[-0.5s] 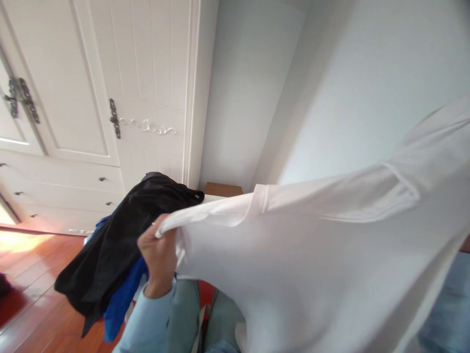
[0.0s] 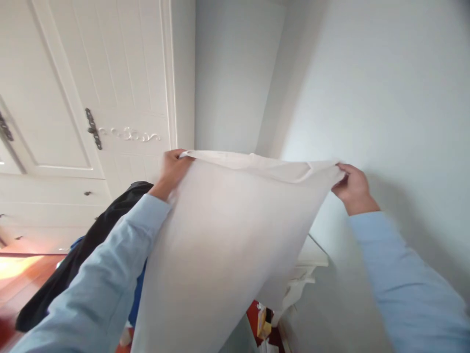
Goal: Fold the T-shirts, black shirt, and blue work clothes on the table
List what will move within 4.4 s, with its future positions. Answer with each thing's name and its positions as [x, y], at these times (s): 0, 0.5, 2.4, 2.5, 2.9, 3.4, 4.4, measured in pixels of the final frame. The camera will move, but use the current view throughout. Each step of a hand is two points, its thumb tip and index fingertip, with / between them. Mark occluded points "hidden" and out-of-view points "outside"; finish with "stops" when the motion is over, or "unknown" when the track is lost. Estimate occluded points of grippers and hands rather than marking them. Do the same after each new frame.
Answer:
white T-shirt with red maple leaf print: [224, 250] [244, 264] [281, 274] [261, 277] [186, 261] [227, 253] [235, 258]
left hand: [191, 160]/[191, 166] [222, 225]/[218, 217] [181, 219]/[183, 219] [144, 213]/[148, 209] [93, 180]/[96, 172] [195, 195]/[195, 186] [224, 223]/[220, 213]
right hand: [333, 169]/[336, 165] [277, 223]/[277, 218] unknown

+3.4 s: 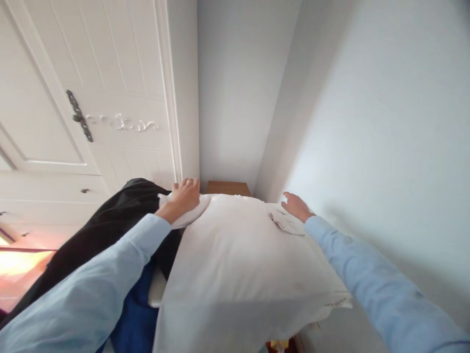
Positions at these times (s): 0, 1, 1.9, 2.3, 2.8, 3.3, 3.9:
white T-shirt with red maple leaf print: [241, 270] [250, 272] [250, 268] [253, 267] [253, 263] [252, 267] [255, 279]
left hand: [200, 195]/[200, 185] [236, 229]/[230, 215] [238, 225]/[232, 213] stops
right hand: [284, 203]/[280, 199] [294, 231]/[287, 222] [283, 229]/[282, 228] [289, 221]/[291, 221] [313, 194]/[305, 196] [283, 237]/[278, 232] [283, 215]/[278, 216]

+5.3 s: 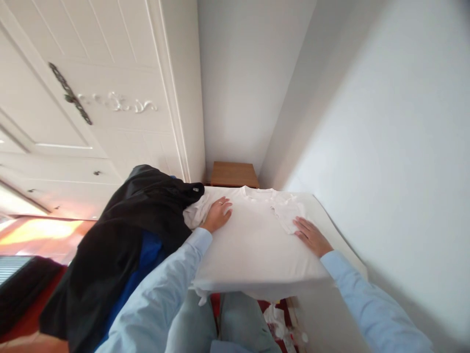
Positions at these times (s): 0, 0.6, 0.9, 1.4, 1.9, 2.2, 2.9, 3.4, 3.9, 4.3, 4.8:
left hand: [230, 209]/[233, 204] [203, 202]/[194, 202] [194, 204]/[193, 206] [252, 212]/[243, 209] [226, 240]/[227, 224] [232, 207]/[230, 214] [237, 229]/[234, 217] [238, 229]/[234, 216] [234, 226]/[235, 224] [235, 227]/[235, 221] [234, 226]/[232, 218]
right hand: [297, 231]/[291, 220] [301, 230]/[296, 220] [301, 229]/[295, 220] [301, 230]/[296, 220] [301, 231]/[296, 221] [301, 230]/[297, 220] [302, 230]/[297, 221] [273, 216]/[268, 211] [232, 193]/[229, 190] [228, 188]/[223, 185] [222, 205]/[220, 198]

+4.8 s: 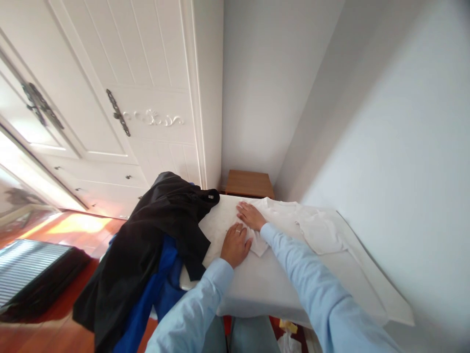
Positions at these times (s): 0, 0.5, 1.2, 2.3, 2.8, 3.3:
white T-shirt with red maple leaf print: [275, 270] [279, 272] [279, 268] [279, 268] [267, 260] [263, 259]
left hand: [250, 239]/[247, 230] [253, 243]/[248, 227] [252, 240]/[247, 226] [258, 267]/[255, 254] [211, 308]/[202, 294] [225, 318]/[220, 318]
right hand: [237, 215]/[236, 208] [237, 213]/[234, 205] [286, 269]/[285, 254] [329, 332]/[335, 321] [313, 333]/[315, 320] outside

